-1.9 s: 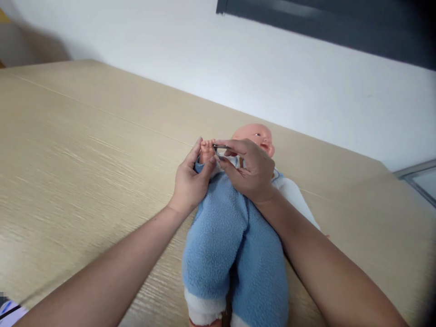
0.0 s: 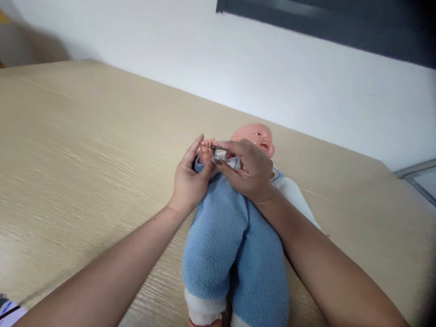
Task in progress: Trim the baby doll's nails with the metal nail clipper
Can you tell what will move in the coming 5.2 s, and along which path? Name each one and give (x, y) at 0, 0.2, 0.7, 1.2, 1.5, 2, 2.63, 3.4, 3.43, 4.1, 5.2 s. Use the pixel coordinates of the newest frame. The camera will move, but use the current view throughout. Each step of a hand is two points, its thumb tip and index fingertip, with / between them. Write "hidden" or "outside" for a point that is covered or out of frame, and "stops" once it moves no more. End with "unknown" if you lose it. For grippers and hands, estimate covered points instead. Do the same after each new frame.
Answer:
left hand: (215, 155)/(205, 132) (216, 156)/(206, 132) (216, 157)/(207, 132) (217, 155)/(213, 142) (216, 157)/(214, 142) (216, 156)/(214, 141) (217, 158)/(215, 141) (218, 159)/(215, 141) (218, 159)/(214, 140) (219, 158)/(215, 140) (214, 152)/(219, 143)
right hand: (217, 158)/(216, 145) (217, 158)/(215, 145) (217, 159)/(215, 147) (216, 160)/(223, 140) (215, 160)/(216, 145) (215, 160)/(215, 147) (215, 161)/(215, 151) (218, 160)/(214, 151) (218, 160)/(214, 151) (215, 162)/(214, 151) (215, 163)/(216, 145)

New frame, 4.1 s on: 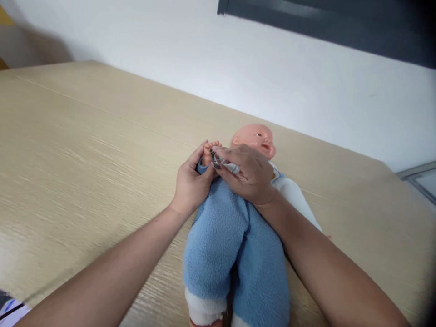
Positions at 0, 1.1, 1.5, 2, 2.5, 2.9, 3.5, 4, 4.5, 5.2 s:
baby doll in blue and white outfit: (238, 210) (238, 210) (238, 210) (239, 210) (239, 211) (239, 210) (239, 210) (242, 218) (230, 215) (230, 214)
metal nail clipper: (216, 158) (219, 153) (220, 154) (220, 155) (220, 155) (217, 158) (218, 157) (316, 119) (345, 186) (322, 185)
left hand: (220, 159)/(216, 141) (215, 153)/(220, 144) (215, 153)/(220, 145) (215, 154)/(215, 142) (215, 154)/(216, 141) (216, 154)/(216, 141) (217, 154)/(216, 142) (205, 148)/(198, 148) (176, 164)/(178, 157) (310, 246)/(315, 229)
right hand: (216, 163)/(215, 152) (216, 164)/(217, 146) (217, 164)/(218, 148) (217, 164)/(217, 147) (218, 165)/(219, 148) (216, 168)/(217, 153) (216, 167)/(218, 151) (304, 133)/(338, 103) (356, 183)/(343, 184) (327, 181)/(325, 182)

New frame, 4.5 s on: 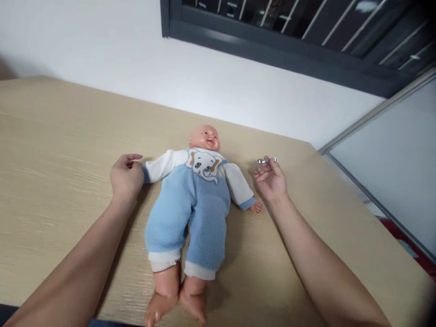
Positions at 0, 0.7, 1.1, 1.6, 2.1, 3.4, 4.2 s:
baby doll in blue and white outfit: (194, 200) (193, 198) (191, 198) (181, 199) stops
metal nail clipper: (266, 161) (256, 163) (261, 160) (204, 137) (201, 145) stops
left hand: (140, 164)/(142, 159) (249, 207)/(253, 195) (238, 178)/(243, 179) (200, 163)/(196, 167) (198, 162)/(196, 159) stops
right hand: (269, 157)/(266, 160) (259, 160)/(258, 161) (266, 155)/(264, 158) (207, 124)/(203, 126) (204, 140)/(200, 132) (204, 140)/(201, 138) (204, 141)/(201, 138)

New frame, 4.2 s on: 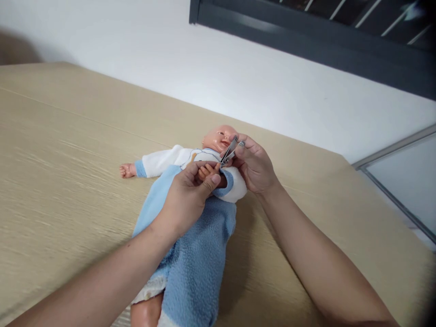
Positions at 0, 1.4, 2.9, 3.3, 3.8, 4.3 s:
metal nail clipper: (230, 151) (233, 150) (291, 114) (252, 138) (231, 156) (228, 158)
left hand: (227, 171)/(220, 166) (233, 171)/(222, 172) (250, 196)/(242, 179) (250, 195)/(242, 179) (249, 194)/(243, 181) (247, 196)/(241, 185)
right hand: (236, 143)/(228, 139) (239, 144)/(233, 136) (273, 127)/(312, 84) (263, 116)/(247, 114) (226, 148)/(220, 133) (220, 147)/(215, 141)

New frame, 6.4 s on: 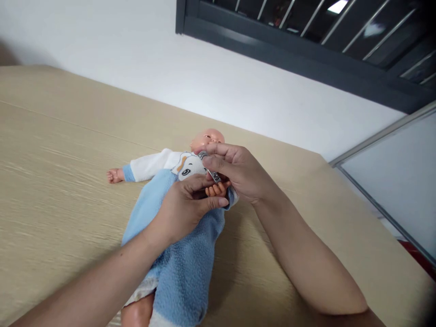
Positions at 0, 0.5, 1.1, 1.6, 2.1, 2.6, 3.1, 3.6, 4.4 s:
metal nail clipper: (211, 169) (213, 163) (210, 171) (211, 171) (229, 142) (222, 150) (216, 155) (215, 157) (214, 162)
left hand: (232, 199)/(229, 190) (231, 199)/(230, 183) (233, 200)/(231, 189) (234, 200)/(231, 190) (230, 196)/(230, 180) (229, 192)/(228, 193) (228, 190)/(227, 188) (230, 191)/(228, 187) (230, 192)/(224, 193)
right hand: (198, 158)/(194, 155) (208, 147)/(201, 150) (199, 162)/(193, 155) (198, 160)/(193, 153) (228, 132)/(220, 128) (224, 132)/(217, 130) (213, 152)/(210, 133) (213, 150)/(210, 144) (208, 152)/(206, 151)

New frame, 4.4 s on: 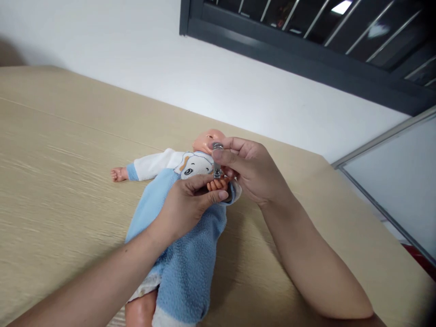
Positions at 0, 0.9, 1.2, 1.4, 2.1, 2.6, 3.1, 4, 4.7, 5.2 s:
metal nail clipper: (217, 162) (222, 158) (216, 162) (216, 163) (212, 166) (212, 172) (212, 172) (211, 165) stops
left hand: (233, 191)/(227, 193) (236, 193)/(232, 183) (234, 193)/(229, 191) (234, 193)/(230, 190) (237, 195)/(230, 192) (238, 201)/(236, 191) (240, 200)/(234, 193) (240, 192)/(229, 192) stops
right hand: (212, 152)/(209, 151) (216, 141)/(218, 153) (211, 147)/(211, 158) (208, 149)/(207, 156) (200, 152)/(200, 155) (200, 160)/(196, 161) (200, 161)/(194, 161) (199, 156)/(200, 151) (199, 154)/(200, 153) (200, 155)/(201, 159)

